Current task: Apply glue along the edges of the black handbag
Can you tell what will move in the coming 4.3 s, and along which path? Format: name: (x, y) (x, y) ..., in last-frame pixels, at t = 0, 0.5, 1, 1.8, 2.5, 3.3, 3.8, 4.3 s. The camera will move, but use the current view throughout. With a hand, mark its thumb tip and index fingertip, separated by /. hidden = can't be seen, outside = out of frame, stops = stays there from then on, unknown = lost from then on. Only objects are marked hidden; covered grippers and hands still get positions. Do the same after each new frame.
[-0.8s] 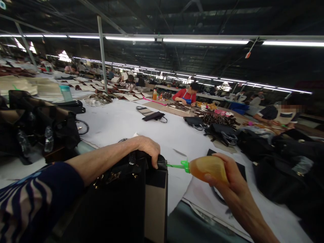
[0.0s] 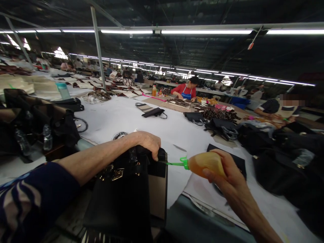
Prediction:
black handbag with tan side panels: (128, 189) (130, 187) (130, 187) (131, 186) (132, 180) (144, 152) (144, 155) (144, 158)
amber glue bottle with green nozzle: (204, 165) (204, 169) (203, 170) (201, 182) (200, 196) (197, 170) (189, 166) (186, 167)
left hand: (157, 161)/(156, 159) (156, 160)/(156, 158) (156, 161)/(155, 158) (156, 159)/(154, 157) (155, 156)/(153, 153) (161, 146)/(163, 145) unknown
right hand: (206, 165)/(210, 153) (205, 170)/(209, 157) (204, 172)/(209, 159) (202, 182)/(206, 167) (201, 196)/(204, 180) (199, 169)/(199, 166) (190, 164)/(192, 163) (187, 167)/(191, 161)

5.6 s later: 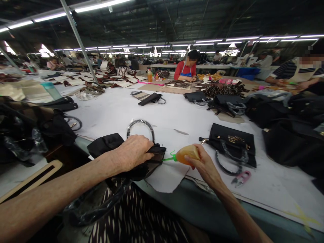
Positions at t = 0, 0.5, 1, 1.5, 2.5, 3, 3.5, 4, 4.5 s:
black handbag with tan side panels: (133, 162) (130, 169) (129, 171) (129, 171) (128, 172) stops
amber glue bottle with green nozzle: (186, 155) (187, 156) (187, 158) (187, 159) (186, 166) (186, 170) (187, 180) (188, 187) (192, 186)
left hand: (152, 154)/(147, 153) (150, 161)/(145, 161) (148, 165)/(145, 165) stops
right hand: (186, 155)/(189, 148) (187, 155)/(189, 153) (187, 155)/(189, 153) (188, 157)/(188, 155) (185, 165)/(186, 163) (186, 170)/(186, 166) (187, 178)/(185, 174) (189, 182)/(183, 180) (191, 184)/(192, 176)

